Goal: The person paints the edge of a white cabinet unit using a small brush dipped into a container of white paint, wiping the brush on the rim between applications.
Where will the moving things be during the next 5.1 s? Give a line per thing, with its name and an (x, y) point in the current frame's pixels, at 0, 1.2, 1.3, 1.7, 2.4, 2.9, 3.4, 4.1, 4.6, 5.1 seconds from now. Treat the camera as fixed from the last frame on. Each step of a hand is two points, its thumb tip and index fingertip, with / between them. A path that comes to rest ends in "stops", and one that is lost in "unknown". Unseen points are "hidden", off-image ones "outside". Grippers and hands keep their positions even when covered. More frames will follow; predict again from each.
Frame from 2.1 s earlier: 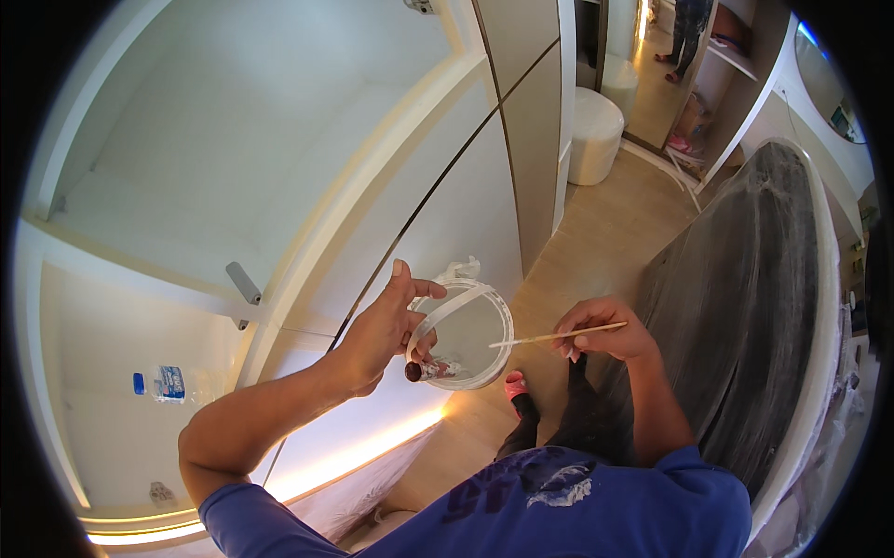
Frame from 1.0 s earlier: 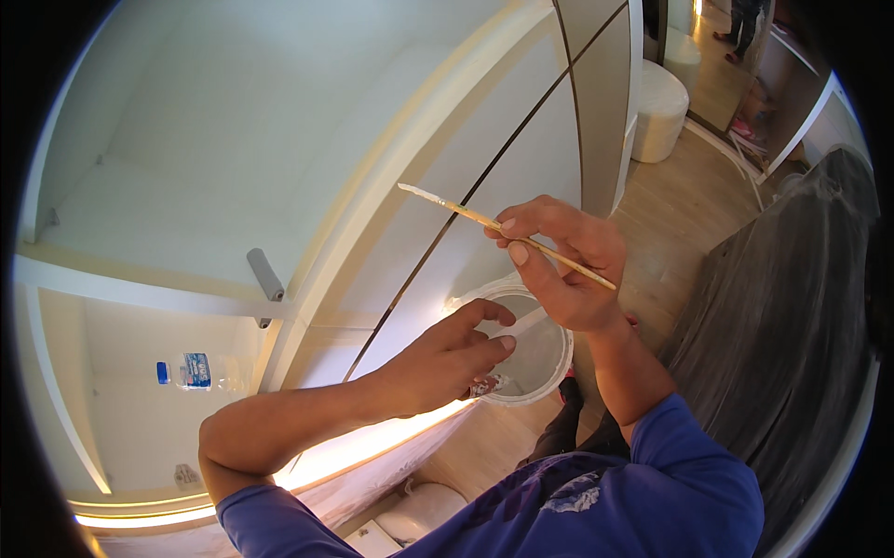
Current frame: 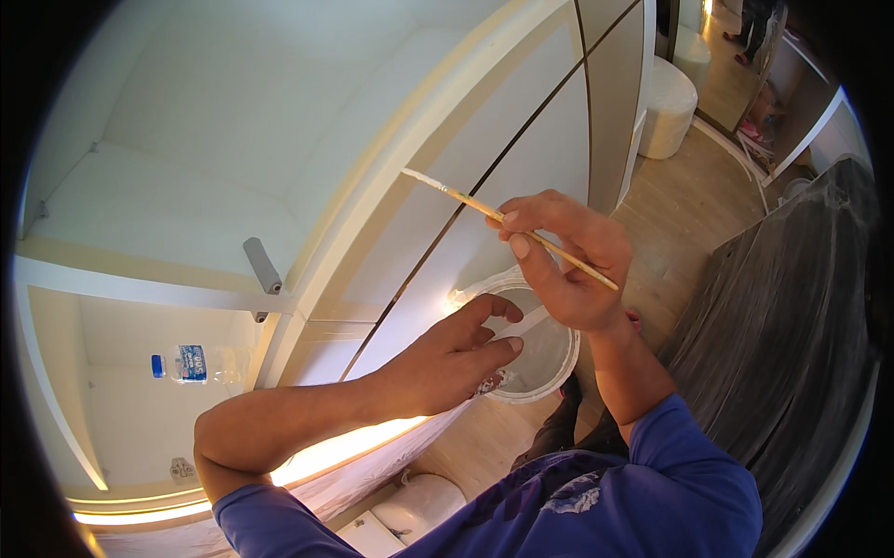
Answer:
thin wooden paintbrush: (511, 225) (507, 230) (510, 225) (520, 211) (515, 218) (523, 210) (535, 187) (527, 199) (518, 213) (511, 221)
right hand: (521, 239)/(511, 219) (514, 240)/(502, 224) (515, 237)/(506, 219) (523, 225)/(515, 206) (518, 227)/(511, 210) (526, 221)/(519, 202) (537, 197)/(532, 180) (528, 212)/(521, 194) (520, 223)/(512, 205) (515, 232)/(506, 214)

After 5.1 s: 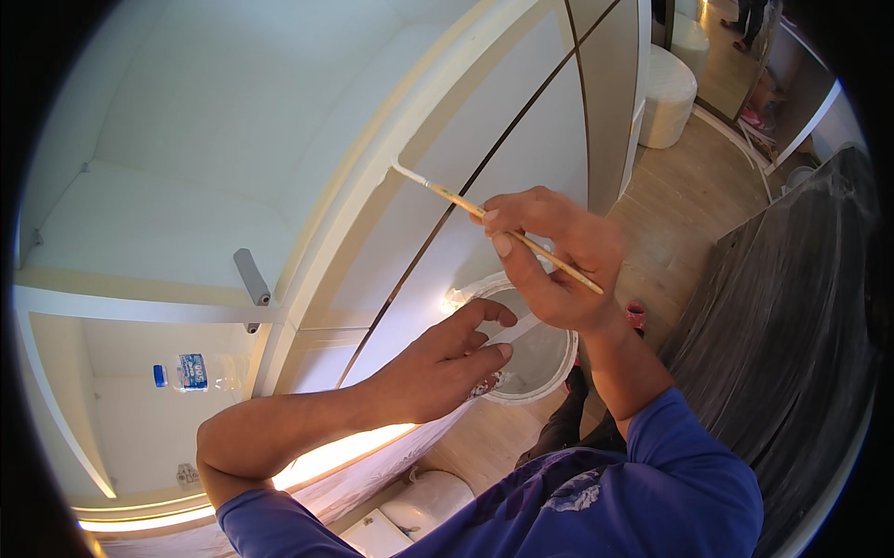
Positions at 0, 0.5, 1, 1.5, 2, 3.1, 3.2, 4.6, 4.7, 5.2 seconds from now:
thin wooden paintbrush: (499, 223) (496, 228) (481, 247) (490, 236) (472, 259) (486, 246) (481, 253) (511, 210) (503, 218) (504, 216)
right hand: (504, 234)/(493, 217) (503, 242)/(491, 225) (489, 257)/(478, 242) (498, 247)/(485, 233) (483, 265)/(469, 254) (495, 257)/(482, 242) (492, 262)/(478, 248) (514, 228)/(508, 206) (508, 234)/(500, 215) (507, 229)/(499, 212)

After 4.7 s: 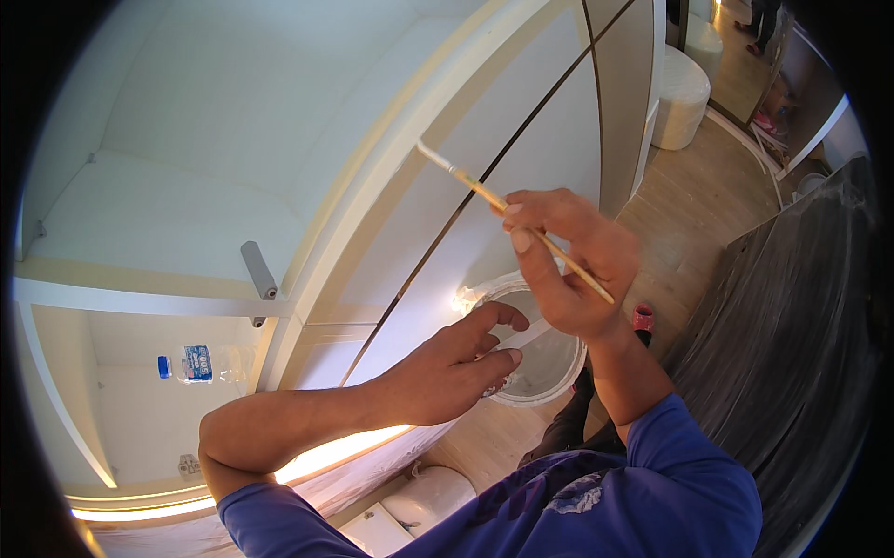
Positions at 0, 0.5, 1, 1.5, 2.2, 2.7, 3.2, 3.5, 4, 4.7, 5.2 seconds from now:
thin wooden paintbrush: (517, 216) (518, 214) (510, 222) (529, 199) (534, 193) (492, 247) (478, 272) (497, 247) (509, 231) (529, 307) (529, 344)
left hand: (517, 353)/(519, 333) (517, 355)/(520, 335) (518, 353)/(520, 334) (518, 353)/(520, 334) (515, 355)/(520, 334) (518, 356)/(518, 330) (520, 359)/(520, 326) (520, 357)/(520, 326) (517, 359)/(529, 333) (517, 292)/(535, 347) (537, 325)/(547, 362)
right hand: (521, 233)/(514, 212) (521, 227)/(513, 209) (521, 230)/(511, 214) (530, 216)/(526, 196) (534, 208)/(530, 185) (501, 256)/(490, 242) (490, 278)/(477, 270) (504, 259)/(492, 245) (518, 243)/(507, 226) (550, 340)/(546, 310) (559, 403)/(547, 368)

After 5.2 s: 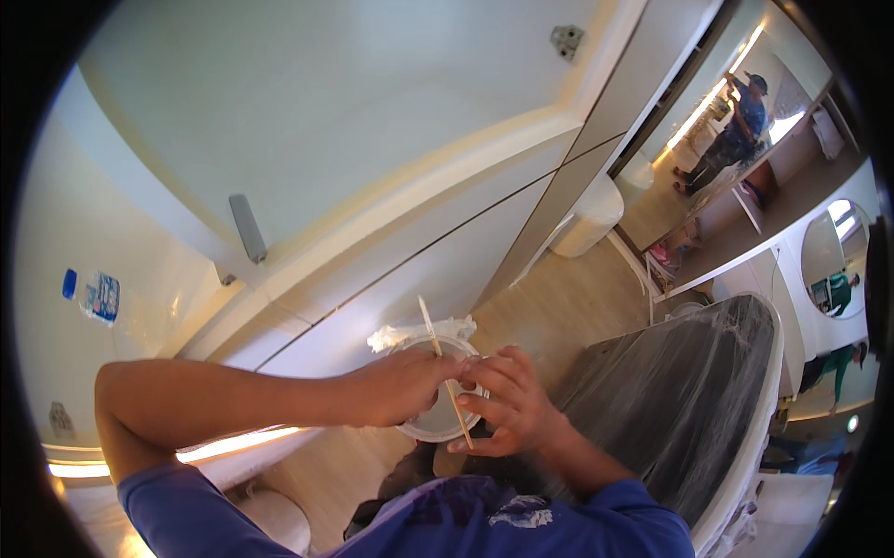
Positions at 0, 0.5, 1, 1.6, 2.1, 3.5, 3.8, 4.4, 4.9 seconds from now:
thin wooden paintbrush: (446, 374) (458, 382) (464, 382) (457, 391) (446, 392) (461, 379) (469, 382) (470, 376) (436, 365)
small white paint bucket: (434, 386) (421, 388) (418, 394) (415, 393) (424, 400) (409, 405) (405, 413) (413, 409) (430, 386)
left hand: (462, 359)/(453, 393) (475, 370)/(466, 411) (478, 374)/(468, 412) (468, 381)/(463, 408) (469, 385)/(456, 421) (477, 386)/(472, 397) (470, 386)/(468, 392) (472, 389)/(478, 384) (448, 349)/(461, 373)
right hand: (459, 427)/(463, 394) (527, 250)/(518, 211) (493, 233)/(468, 174) (443, 291)/(426, 234) (541, 390)/(555, 380) (495, 462)/(493, 460) (494, 458)/(490, 457) (496, 438)/(498, 438) (510, 416)/(507, 384)

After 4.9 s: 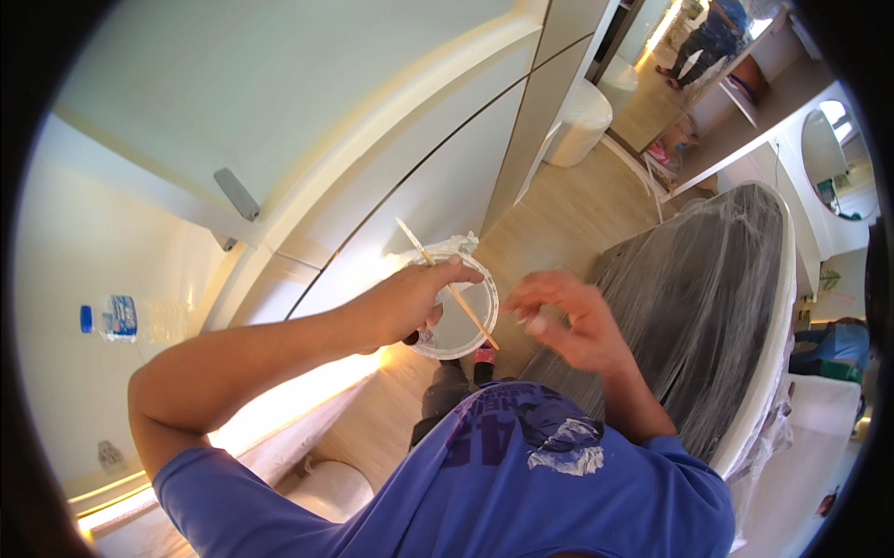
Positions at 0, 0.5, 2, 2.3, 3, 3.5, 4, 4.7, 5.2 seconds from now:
thin wooden paintbrush: (447, 283) (430, 311) hidden hidden (524, 327) (534, 324) (562, 294) (542, 222) (397, 283)
small white paint bucket: (446, 306) (462, 312) (455, 297) (451, 305) (449, 299) (451, 306) (443, 303) (446, 326) (408, 329)
left hand: (454, 264)/(474, 287) (432, 245)/(453, 275) (441, 200)/(464, 262) (442, 207)/(465, 267) (445, 211)/(460, 263) (448, 219)/(464, 265) (455, 227)/(460, 268) (482, 295)/(470, 299) (455, 367)/(459, 373)
right hand: (529, 319)/(520, 287) (466, 338)/(441, 317) (444, 310)/(436, 308) (435, 306)/(420, 307) (530, 333)/(517, 325) (546, 331)/(538, 320) (571, 285)/(570, 289) (576, 236)/(573, 216) (401, 280)/(384, 265)

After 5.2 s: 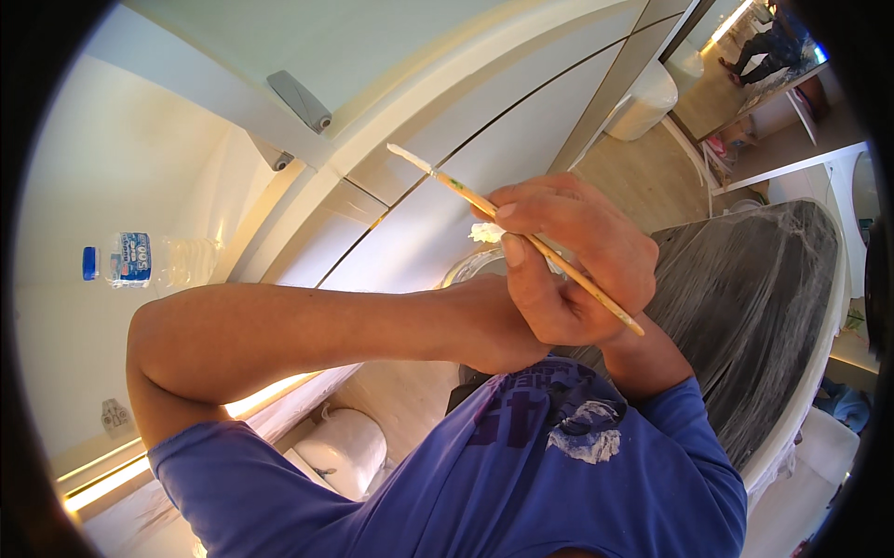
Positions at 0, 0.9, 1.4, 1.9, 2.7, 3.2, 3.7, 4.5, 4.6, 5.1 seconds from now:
thin wooden paintbrush: (517, 229) (527, 204) (522, 205) (527, 196) (539, 186) (532, 193) (538, 185) (548, 175) (533, 186) (556, 165)
small white paint bucket: (486, 286) (499, 284) (502, 284) (502, 285) (508, 287) stops
left hand: (536, 336)/(537, 343) (544, 322)/(539, 331) (543, 326)/(527, 335) (542, 324)/(528, 329) (538, 323)/(514, 333) (537, 326)/(514, 335) (538, 325)/(513, 334) (539, 325)/(512, 331) (538, 327)/(512, 333) (536, 324)/(541, 301)
right hand: (518, 226)/(508, 204) (523, 194)/(522, 178) (520, 191)/(515, 176) (523, 187)/(519, 168) (528, 179)/(528, 158) (528, 184)/(524, 164) (531, 180)/(528, 157) (540, 176)/(539, 153) (530, 179)/(525, 160) (547, 167)/(548, 142)

